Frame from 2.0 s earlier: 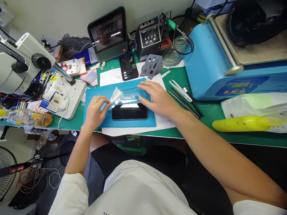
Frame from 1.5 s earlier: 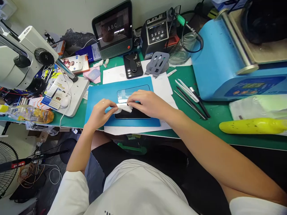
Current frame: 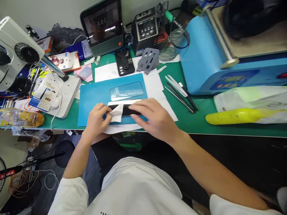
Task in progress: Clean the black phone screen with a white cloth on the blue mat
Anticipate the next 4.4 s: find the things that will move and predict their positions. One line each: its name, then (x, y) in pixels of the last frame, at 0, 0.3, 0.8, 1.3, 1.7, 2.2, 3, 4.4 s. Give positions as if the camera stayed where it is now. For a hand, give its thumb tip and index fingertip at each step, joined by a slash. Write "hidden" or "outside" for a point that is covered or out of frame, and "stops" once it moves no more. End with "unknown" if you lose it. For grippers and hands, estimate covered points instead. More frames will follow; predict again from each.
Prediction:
white cloth: (116, 113) (113, 110) (102, 101) (101, 104) stops
yellow squeeze bottle with needle tip: (235, 116) (235, 116) (191, 114) (138, 109) (136, 108) (142, 108) (158, 106) (143, 105)
left hand: (108, 112)/(111, 115) (105, 108)/(106, 109) (97, 99)/(97, 102) (98, 103)/(98, 104) stops
right hand: (138, 115)/(132, 112) (223, 122)/(284, 109) (178, 119)/(188, 100) (134, 113)/(130, 101) (134, 112)/(129, 105) (140, 113)/(134, 104) (156, 111)/(150, 101) (141, 109)/(138, 95)

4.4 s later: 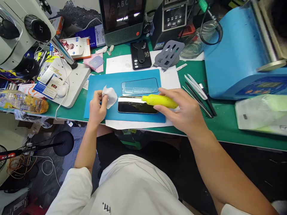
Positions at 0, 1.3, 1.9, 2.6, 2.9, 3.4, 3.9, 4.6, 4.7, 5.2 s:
white cloth: (110, 97) (127, 90) (145, 86) (140, 87) (133, 101) (135, 103) (135, 103) (132, 104) (126, 103) (123, 105)
yellow squeeze bottle with needle tip: (161, 101) (228, 107) stops
left hand: (107, 95)/(106, 95) (120, 86)/(130, 82) (139, 86)/(148, 75) (131, 84)/(138, 85) (126, 105)/(130, 105) (139, 117)/(141, 102) (133, 117)/(138, 99) (144, 124)/(139, 98) (141, 123)/(135, 98) (138, 121)/(129, 99)
right hand: (155, 106)/(154, 90) (177, 116)/(202, 95) (149, 83)/(145, 88) (145, 87)/(137, 88) (141, 107)/(134, 107) (153, 115)/(144, 106) (160, 115)/(153, 104) (160, 115)/(154, 103) stops

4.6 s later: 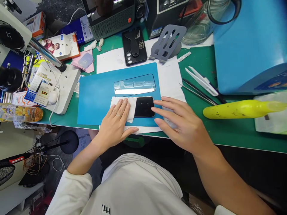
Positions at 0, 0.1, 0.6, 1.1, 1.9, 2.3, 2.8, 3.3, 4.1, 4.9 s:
white cloth: (125, 109) (119, 108) (116, 111) (118, 109) (144, 110) (146, 109) (144, 115) (142, 114) (145, 114) (142, 114)
left hand: (138, 130)/(132, 102) (135, 129)/(128, 102) (132, 127)/(122, 103) (137, 128)/(125, 103) (168, 134)/(152, 105) (169, 131)/(154, 104) (171, 142)/(153, 112) (169, 142)/(150, 110) (172, 141)/(152, 108) (168, 141)/(150, 109)
right hand: (156, 120)/(148, 108) (155, 120)/(148, 108) (155, 119)/(150, 109) (157, 118)/(152, 104) (161, 116)/(163, 95) (164, 116)/(167, 92) (165, 116)/(169, 92) (160, 114)/(158, 95) stops

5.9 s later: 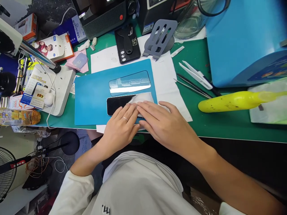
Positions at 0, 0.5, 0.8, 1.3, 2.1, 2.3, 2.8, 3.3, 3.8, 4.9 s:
white cloth: (142, 100) (144, 94) (142, 94) (140, 92) (135, 92) (136, 107) (127, 105) (116, 99) (134, 96) (137, 96)
left hand: (140, 121)/(140, 106) (140, 120)/(141, 105) (143, 122)/(140, 104) (139, 123)/(138, 104) (133, 121)/(135, 104) (136, 129)/(137, 111) (127, 128)/(128, 112) (130, 123)/(128, 104) (157, 123)/(144, 100) (156, 121)/(147, 101)
right hand: (143, 117)/(134, 104) (140, 119)/(134, 100) (131, 126)/(133, 100) (126, 129)/(133, 100) (122, 129)/(127, 102) (124, 139)/(129, 109) (116, 137)/(121, 108) (114, 125)/(109, 108) (132, 121)/(126, 102) (134, 122)/(133, 101)

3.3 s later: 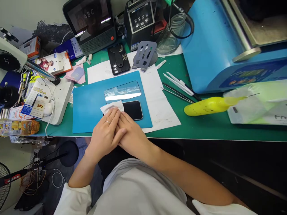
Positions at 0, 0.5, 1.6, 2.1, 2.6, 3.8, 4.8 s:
white cloth: (113, 108) (128, 105) (131, 105) (131, 102) (133, 102) (115, 110) (110, 107)
left hand: (126, 130)/(123, 112) (150, 129)/(137, 109) (149, 127)/(141, 109) (147, 123)/(140, 107) (151, 123)/(142, 106) (125, 129)/(123, 112) (117, 123)/(117, 108)
right hand: (112, 132)/(107, 116) (128, 128)/(121, 111) (130, 129)/(127, 109) (130, 126)/(129, 106) (134, 126)/(133, 106) (115, 130)/(106, 113) (107, 128)/(98, 110)

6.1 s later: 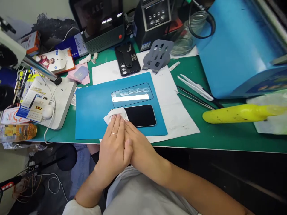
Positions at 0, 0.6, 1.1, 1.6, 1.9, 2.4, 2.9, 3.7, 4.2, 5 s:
white cloth: (116, 116) (146, 105) (115, 105) (116, 117) (136, 115) (135, 106) (112, 116) (146, 108) (110, 111) (150, 113)
left hand: (128, 139)/(126, 118) (171, 129)/(160, 110) (125, 123)/(123, 108) (124, 142)/(124, 121) (155, 143)/(148, 121) (153, 124)/(144, 106) (126, 137)/(122, 119) (171, 130)/(158, 110) (122, 128)/(120, 111) (113, 130)/(118, 119)
right hand: (116, 138)/(105, 121) (148, 130)/(150, 109) (111, 128)/(104, 109) (114, 141)/(103, 123) (135, 139)/(136, 120) (132, 130)/(131, 106) (114, 140)/(104, 123) (146, 132)/(147, 110) (110, 132)/(101, 113) (153, 137)/(144, 117)

